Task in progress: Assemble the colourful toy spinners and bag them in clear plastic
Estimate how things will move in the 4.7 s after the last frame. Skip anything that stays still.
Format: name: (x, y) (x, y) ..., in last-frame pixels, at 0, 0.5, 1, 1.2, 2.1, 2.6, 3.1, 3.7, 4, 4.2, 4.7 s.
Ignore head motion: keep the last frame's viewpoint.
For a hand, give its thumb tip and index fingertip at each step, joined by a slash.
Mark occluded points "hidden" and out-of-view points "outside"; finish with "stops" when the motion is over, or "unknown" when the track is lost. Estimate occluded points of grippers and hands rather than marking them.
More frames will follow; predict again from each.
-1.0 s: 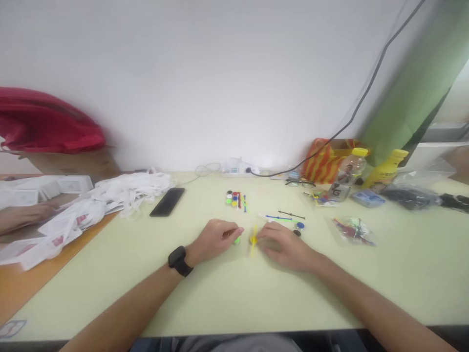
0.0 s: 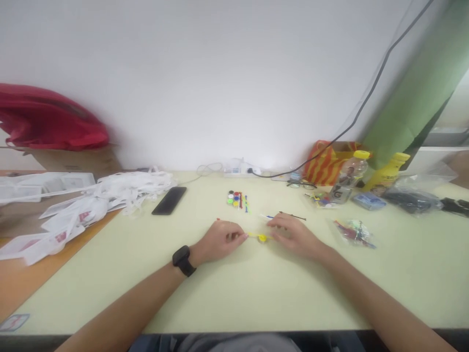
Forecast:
green spinner disc: (242, 237) (243, 235) (244, 236) (247, 237) (254, 239) stops
yellow spinner disc: (262, 239) (263, 234) (266, 224) stops
yellow spinner stick: (255, 236) (261, 229) (267, 223) stops
green spinner stick: hidden hidden hidden hidden hidden (247, 237) (251, 238) (248, 237) (255, 243) stops
left hand: (245, 235)/(240, 243) (232, 220)/(232, 219) (245, 240)/(247, 237) (246, 241)/(248, 240) (249, 240)/(250, 234) (251, 242)/(255, 228) (252, 242)/(256, 241) (251, 237)/(256, 226) (235, 217)/(239, 213) (231, 213)/(236, 210) (229, 216)/(228, 221)
right hand: (273, 233)/(268, 229) (269, 237)/(266, 237) (291, 218)/(288, 220) (294, 221)/(291, 224) (265, 227)/(268, 235) (257, 231)/(256, 237) (257, 232)/(259, 232) (262, 232)/(262, 235) (269, 221)/(268, 230) (272, 217)/(272, 228) (292, 205)/(294, 212)

